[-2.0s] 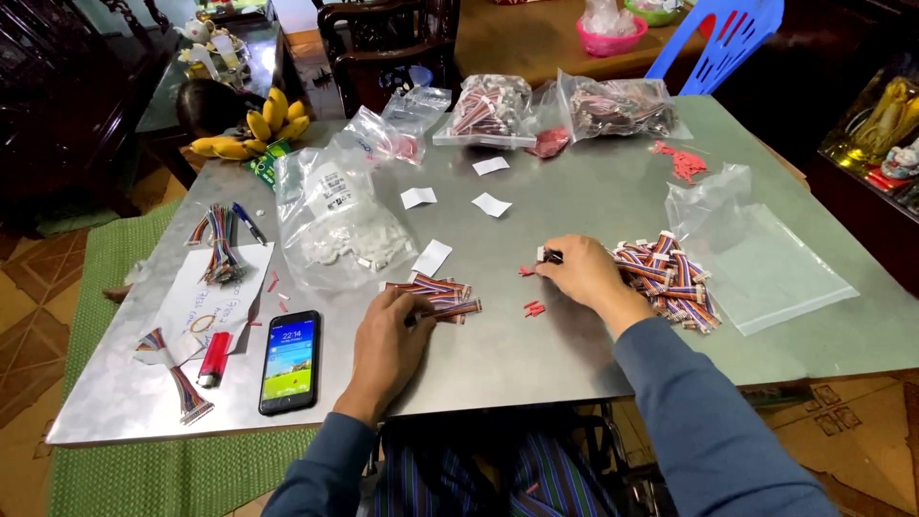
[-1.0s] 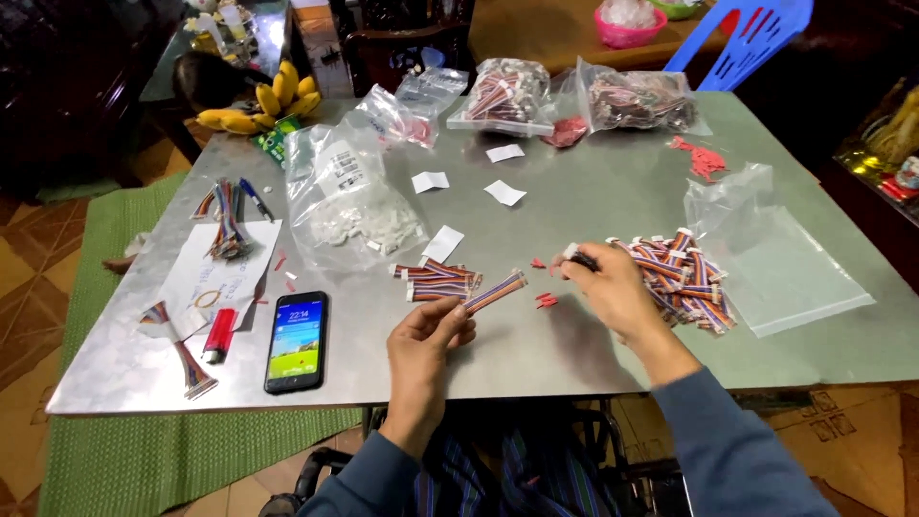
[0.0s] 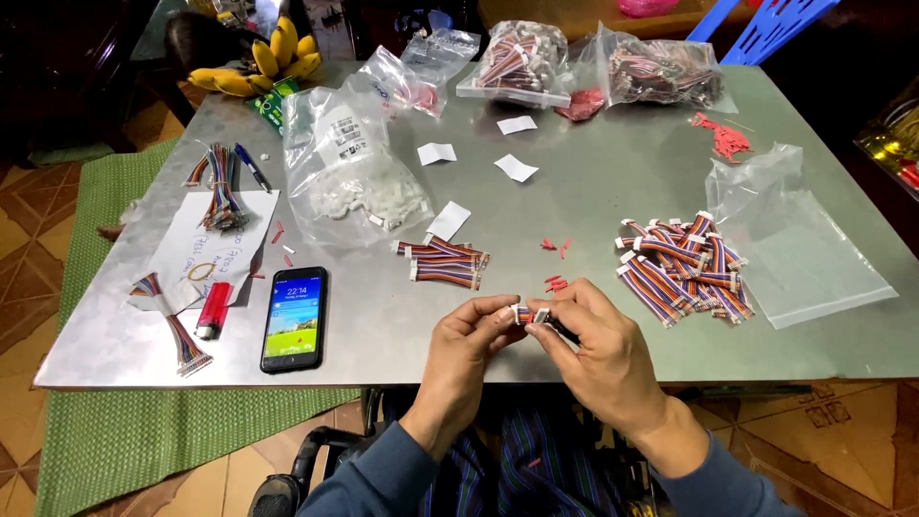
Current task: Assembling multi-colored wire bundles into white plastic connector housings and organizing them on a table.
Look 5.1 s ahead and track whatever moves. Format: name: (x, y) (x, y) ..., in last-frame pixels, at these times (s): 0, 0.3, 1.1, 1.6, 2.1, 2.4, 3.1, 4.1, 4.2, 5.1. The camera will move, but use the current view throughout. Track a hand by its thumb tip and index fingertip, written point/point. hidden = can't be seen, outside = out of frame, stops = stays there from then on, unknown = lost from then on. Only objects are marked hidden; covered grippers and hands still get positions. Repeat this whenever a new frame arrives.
black wire tool with white connector: (557, 325) (549, 333) hidden hidden hidden hidden hidden (612, 255) (595, 254) (619, 278)
left hand: (512, 311)/(518, 300) (516, 315)/(523, 306) (526, 318)/(528, 310) (528, 323)/(529, 316) (527, 324)/(528, 319) (526, 326)/(527, 319) (528, 328)/(528, 316) (414, 267)/(416, 250) (411, 268)/(417, 251) (427, 237)/(434, 232)
right hand: (530, 325)/(528, 298) (522, 328)/(523, 312) (540, 325)/(562, 347) (539, 326)/(557, 350) (540, 331)/(563, 352) (539, 332)/(559, 352) (541, 329)/(561, 349) (600, 269)/(603, 262) (585, 267)/(585, 260) (608, 285)/(600, 285)

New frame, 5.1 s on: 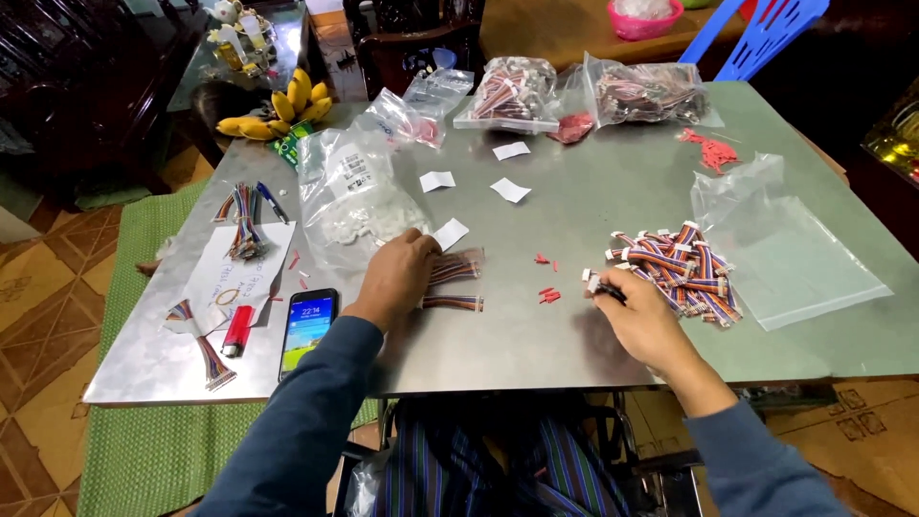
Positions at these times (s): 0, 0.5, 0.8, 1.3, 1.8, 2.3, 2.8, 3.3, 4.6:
black wire tool with white connector: (605, 289) (624, 304) (597, 322) (556, 344) (562, 331) (572, 318) (574, 319) (576, 316) (603, 253)
multicolored ribbon cable: hidden (440, 251) (532, 294) (533, 335) (539, 330) (541, 335) (541, 339) (536, 335) hidden
left hand: (428, 259)/(434, 254) (436, 249)/(439, 241) (500, 303)/(500, 291) (527, 330)/(528, 316) (528, 328)/(529, 319) (540, 335)/(537, 326) (538, 338)/(537, 328) (529, 331)/(530, 322) (439, 317)/(438, 305)
right hand: (594, 296)/(588, 296) (598, 308)/(596, 299) (571, 321)/(561, 296) (543, 340)/(532, 324) (556, 333)/(551, 344) (545, 343)/(561, 361) (546, 341)/(562, 361) (548, 335)/(562, 358) (596, 267)/(596, 262)

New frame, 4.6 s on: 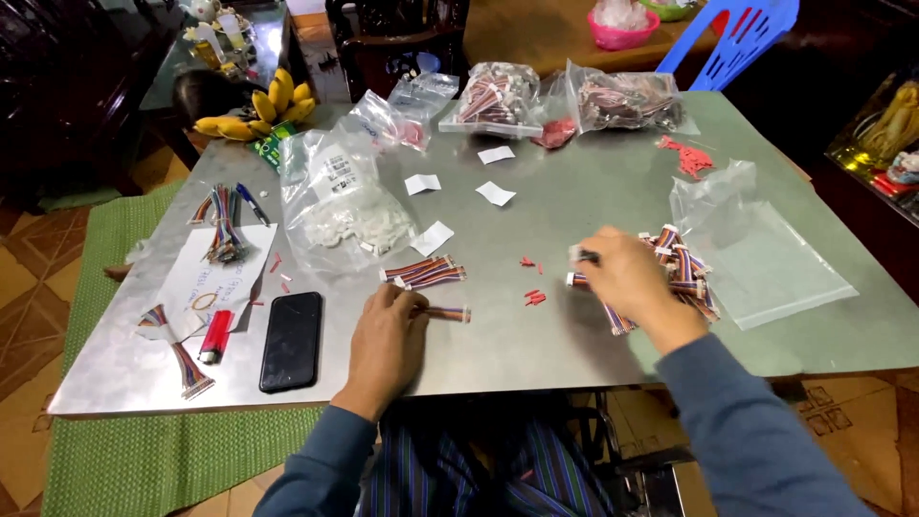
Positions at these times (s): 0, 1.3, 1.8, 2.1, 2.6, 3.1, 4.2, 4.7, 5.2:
black wire tool with white connector: (586, 256) (541, 331) (538, 342) (538, 324) (549, 318) (555, 322) (549, 290) (544, 279) (608, 296)
multicolored ribbon cable: (442, 313) (506, 325) (509, 330) (505, 325) (515, 328) (516, 334) hidden hidden hidden
multicolored ribbon cable: (416, 266) (416, 266) (416, 266) (416, 266) (416, 266) (416, 266) (392, 237) (501, 287) (519, 300)
left hand: (424, 320)/(423, 307) (496, 328)/(498, 315) (504, 334)/(510, 325) (501, 331)/(504, 322) (512, 337)/(513, 328) (516, 342)/(518, 331) (368, 250)/(373, 236) (472, 315)/(472, 301) (483, 322)/(483, 310)
right hand: (579, 269)/(580, 265) (524, 331)/(510, 310) (510, 343)/(509, 324) (524, 335)/(525, 345) (524, 338)/(544, 359) (526, 348)/(539, 364) (536, 306)/(535, 298) (535, 289)/(526, 276) (578, 298)/(569, 290)

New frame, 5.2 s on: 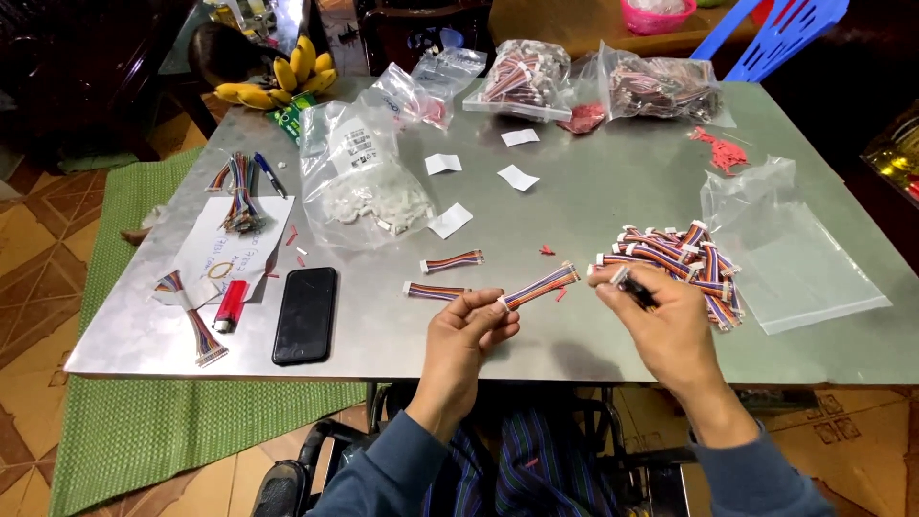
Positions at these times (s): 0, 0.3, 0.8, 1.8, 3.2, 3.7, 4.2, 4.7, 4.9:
black wire tool with white connector: (633, 289) (598, 321) (560, 324) (573, 304) (610, 273) (588, 275) (623, 281) (588, 310) (569, 319)
multicolored ribbon cable: (538, 287) (552, 295) (538, 316) (539, 321) hidden hidden hidden hidden hidden
multicolored ribbon cable: (435, 292) (435, 292) (435, 292) (435, 292) (444, 288) (515, 290) (523, 277) (536, 302) (533, 310)
left hand: (501, 308)/(500, 295) (513, 311)/(511, 298) (526, 318)/(525, 305) (536, 321)/(533, 311) (413, 290)/(422, 288) (483, 301)/(477, 288) (489, 300)/(490, 290) (511, 309)/(511, 299) (518, 311)/(518, 299)
right hand: (601, 288)/(592, 280) (557, 319)/(550, 310) (545, 323)/(537, 308) (542, 327)/(557, 346) (601, 287)/(598, 276) (570, 292)/(574, 296) (594, 279)/(589, 271) (560, 320)/(555, 288) (553, 317)/(539, 298)

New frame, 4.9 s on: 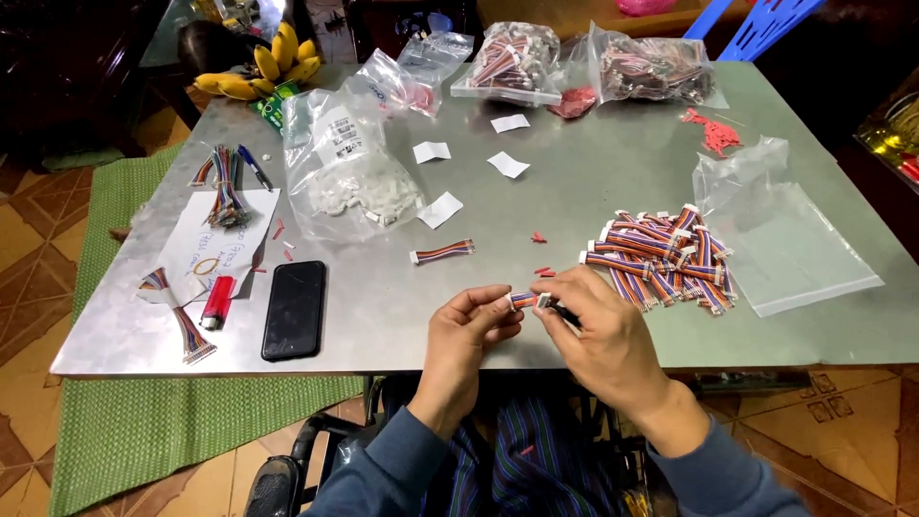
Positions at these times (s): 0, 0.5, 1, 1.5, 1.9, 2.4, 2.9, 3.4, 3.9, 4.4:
black wire tool with white connector: (559, 309) (541, 323) (577, 297) (566, 299) (563, 298) (630, 239) (591, 263) (612, 285) (554, 318) (546, 326)
multicolored ribbon cable: (442, 251) (442, 251) (442, 251) (442, 251) (442, 251) (447, 252) (493, 252) (528, 275) (531, 311) (526, 317)
left hand: (508, 302)/(508, 289) (517, 305)/(521, 298) (522, 308)/(521, 299) (523, 316)/(525, 305) (499, 304)/(493, 285) (418, 261)/(420, 255) (465, 281)/(465, 267) (492, 297)/(492, 281) (519, 312)/(522, 296) (520, 312)/(525, 302)
right hand: (542, 308)/(528, 289) (521, 318)/(510, 298) (541, 314)/(556, 338) (537, 321)/(547, 340) (542, 329)/(548, 292) (614, 252)/(622, 237) (581, 273)/(579, 262) (566, 291)/(566, 282) (534, 319)/(532, 304) (528, 333)/(517, 293)

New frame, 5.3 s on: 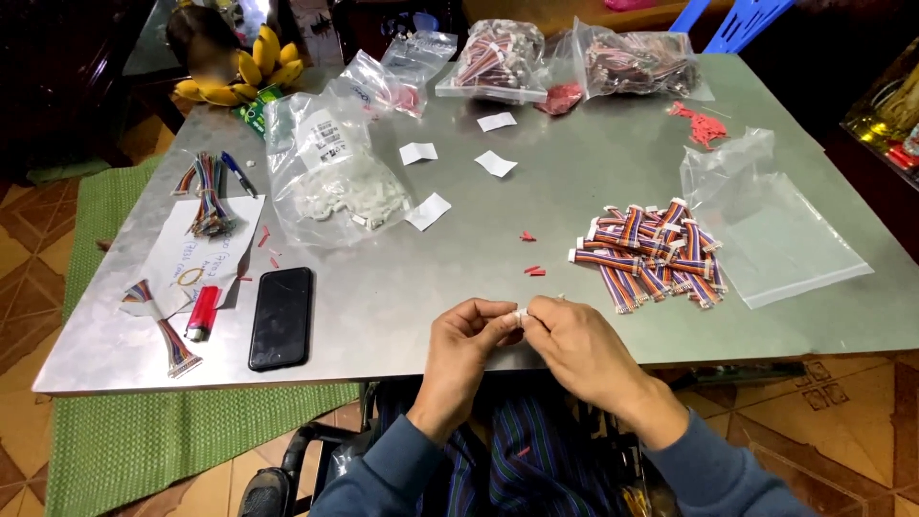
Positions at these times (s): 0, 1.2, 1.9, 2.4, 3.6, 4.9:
black wire tool with white connector: (559, 299) hidden (449, 244) stops
pile of multicolored ribbon cables: (649, 254) (649, 254) (643, 249) (598, 247) (556, 237) (559, 235)
left hand: (516, 318)/(516, 310) (474, 258)/(443, 211) (546, 331)/(541, 274) (564, 288)/(540, 241) (560, 265)/(520, 216) (579, 216)/(563, 215)
right hand: (529, 318)/(554, 338) (544, 280)/(535, 261) (651, 235)/(675, 203) (592, 252)/(596, 222) (579, 200)/(597, 180) (579, 225)/(587, 194)

